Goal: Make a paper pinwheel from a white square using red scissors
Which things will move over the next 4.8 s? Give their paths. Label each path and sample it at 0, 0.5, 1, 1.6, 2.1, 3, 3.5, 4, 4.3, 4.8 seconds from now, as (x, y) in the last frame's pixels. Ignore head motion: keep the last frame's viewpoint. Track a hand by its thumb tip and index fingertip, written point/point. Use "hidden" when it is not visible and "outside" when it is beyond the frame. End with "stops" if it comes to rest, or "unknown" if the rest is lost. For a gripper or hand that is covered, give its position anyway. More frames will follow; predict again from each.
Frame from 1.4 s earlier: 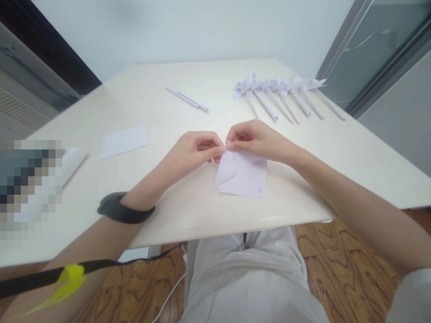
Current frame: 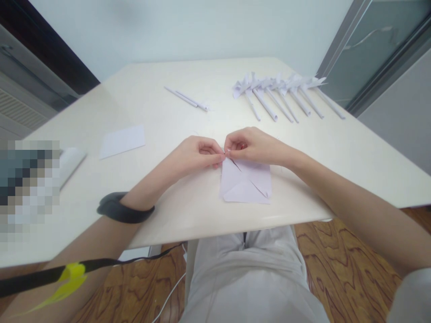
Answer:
white paper square with diagonal cuts: (245, 178) (244, 174) (243, 171) (236, 174) (232, 175) (224, 182) (222, 183) stops
right hand: (232, 154)/(231, 160) (234, 155)/(232, 157) (239, 153)/(234, 155) (241, 154)/(238, 155) (238, 151)/(234, 150) (237, 150)/(235, 156) (233, 150)/(232, 157) (233, 152)/(230, 158) (235, 153)/(230, 158) (234, 158)/(230, 159)

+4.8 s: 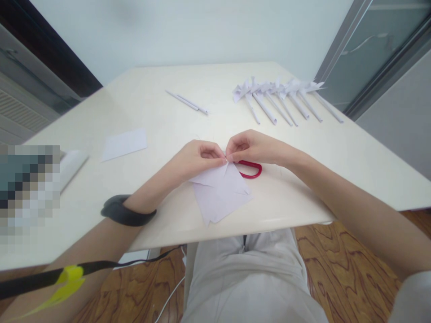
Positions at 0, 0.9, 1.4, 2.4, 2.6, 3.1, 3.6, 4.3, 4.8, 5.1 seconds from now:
white paper square with diagonal cuts: (221, 188) (221, 190) (222, 189) (224, 188) (221, 185) (222, 183) (223, 178) (225, 190) (216, 176) (219, 177)
left hand: (226, 161)/(224, 165) (226, 163)/(225, 166) (226, 164)/(226, 165) (226, 160)/(225, 162) (223, 159)/(223, 160) (223, 157)/(225, 159) (223, 149)/(222, 152) (227, 159)/(233, 162) (223, 140)/(224, 143) (220, 140)/(221, 142)
right hand: (234, 161)/(230, 162) (234, 162)/(231, 164) (235, 161)/(231, 165) (233, 159)/(231, 164) (232, 158)/(230, 162) (233, 156)/(235, 159) (231, 152)/(231, 152) (230, 157)/(229, 155) (228, 140)/(229, 142) (227, 139)/(228, 140)

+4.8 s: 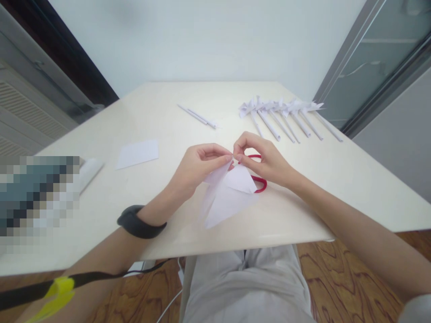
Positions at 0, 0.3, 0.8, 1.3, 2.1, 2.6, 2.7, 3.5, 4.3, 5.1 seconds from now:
white paper square with diagonal cuts: (226, 190) (228, 191) (234, 192) (231, 184) (228, 183) (223, 186) (215, 187) (226, 189) (231, 189) (219, 163)
left hand: (234, 157)/(234, 160) (231, 158)/(231, 159) (229, 159)/(231, 162) (228, 160)/(230, 162) (229, 164)/(231, 164) (230, 164)/(232, 160) (227, 165)/(231, 163) (231, 165)/(238, 165) (233, 164)/(235, 167) (208, 146)/(212, 147)
right hand: (238, 158)/(239, 160) (237, 156)/(237, 158) (234, 157)/(236, 158) (233, 158)/(233, 157) (237, 165)/(235, 159) (237, 162)/(240, 163) (238, 164)/(239, 164) (238, 162)/(238, 165) (238, 157)/(240, 158) (240, 148)/(242, 160)

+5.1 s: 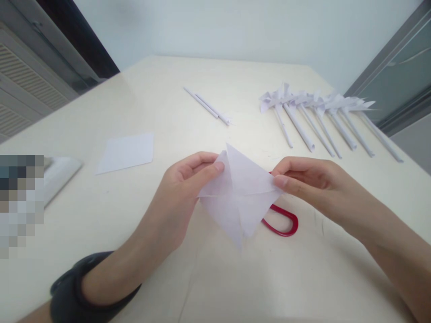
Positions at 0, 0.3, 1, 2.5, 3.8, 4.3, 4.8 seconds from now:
white paper square with diagonal cuts: (237, 194) (244, 200) (265, 237) (254, 242) (250, 239) (249, 241) (247, 242)
left hand: (223, 164)/(228, 163) (228, 168)/(230, 152) (257, 203)/(257, 208) (256, 201)/(257, 209) (251, 200)/(257, 205) stops
right hand: (275, 176)/(273, 191) (273, 185)/(278, 197) (266, 193)/(270, 201) (262, 199)/(265, 212) (258, 204)/(263, 210) stops

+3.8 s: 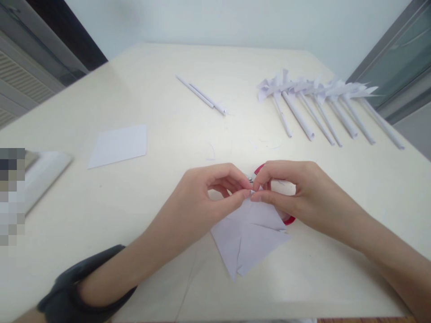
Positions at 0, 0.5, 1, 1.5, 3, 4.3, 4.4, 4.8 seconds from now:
white paper square with diagonal cuts: (246, 229) (246, 231) (243, 232) (244, 226) (250, 225) (254, 230) (253, 230) (262, 233)
right hand: (254, 194)/(260, 200) (256, 195)/(262, 202) (255, 195)/(261, 203) (256, 191)/(257, 195) (262, 187)/(258, 198) (263, 192)/(266, 201) stops

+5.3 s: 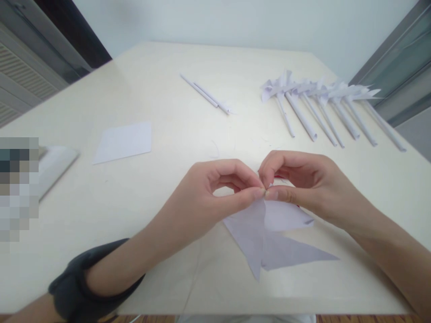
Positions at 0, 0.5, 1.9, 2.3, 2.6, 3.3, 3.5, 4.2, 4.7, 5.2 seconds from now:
white paper square with diagonal cuts: (266, 231) (269, 228) (259, 227) (268, 232) (265, 226) (265, 211) (255, 196) (259, 211) (253, 210) (265, 227)
left hand: (263, 189)/(264, 196) (263, 189)/(247, 181) (261, 193)/(256, 177) (261, 186)/(255, 171) (263, 183)/(253, 170) (255, 174)/(249, 163) (239, 165)/(239, 155) (249, 199)/(246, 189) (254, 182)/(245, 182) (262, 189)/(259, 190)
right hand: (265, 195)/(267, 192) (264, 194)/(260, 189) (259, 182)/(256, 189) (263, 178)/(264, 183) (264, 183)/(261, 183) (270, 178)/(261, 172) (275, 183)/(274, 185) (277, 183)/(283, 188) (281, 174)/(276, 182) (272, 184)/(269, 192)

